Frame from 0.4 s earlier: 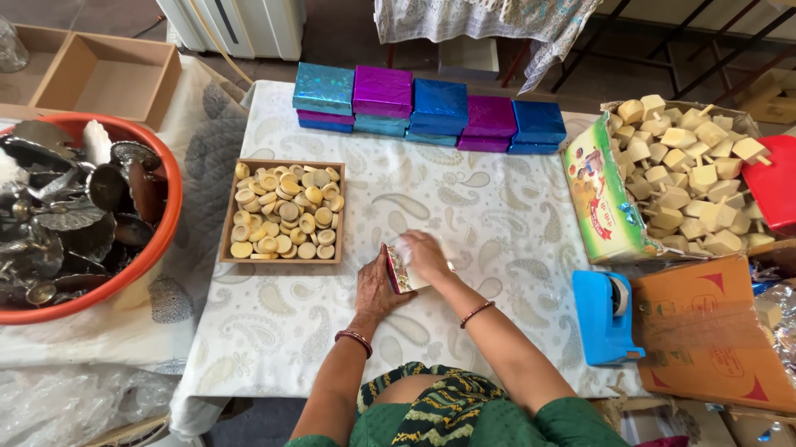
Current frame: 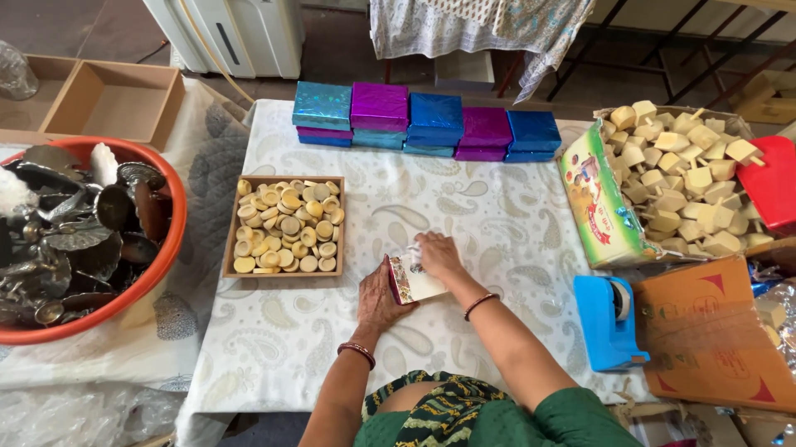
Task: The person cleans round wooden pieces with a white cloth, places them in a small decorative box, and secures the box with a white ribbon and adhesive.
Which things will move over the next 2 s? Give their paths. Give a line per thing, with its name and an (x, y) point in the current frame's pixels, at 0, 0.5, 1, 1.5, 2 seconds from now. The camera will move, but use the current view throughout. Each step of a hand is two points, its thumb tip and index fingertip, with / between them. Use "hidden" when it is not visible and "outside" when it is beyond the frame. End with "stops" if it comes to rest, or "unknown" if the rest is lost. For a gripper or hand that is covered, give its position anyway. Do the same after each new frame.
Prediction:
white cloth: (415, 251) (442, 263) (449, 264) (442, 276) (432, 262)
left hand: (419, 306)/(382, 255) (420, 308)/(401, 263) (422, 306)/(412, 273) (421, 307)/(411, 271) (416, 301)/(383, 256)
right hand: (417, 254)/(417, 244) (450, 272)/(449, 249) (455, 271)/(456, 254) (453, 291)/(447, 273) (424, 272)/(406, 254)

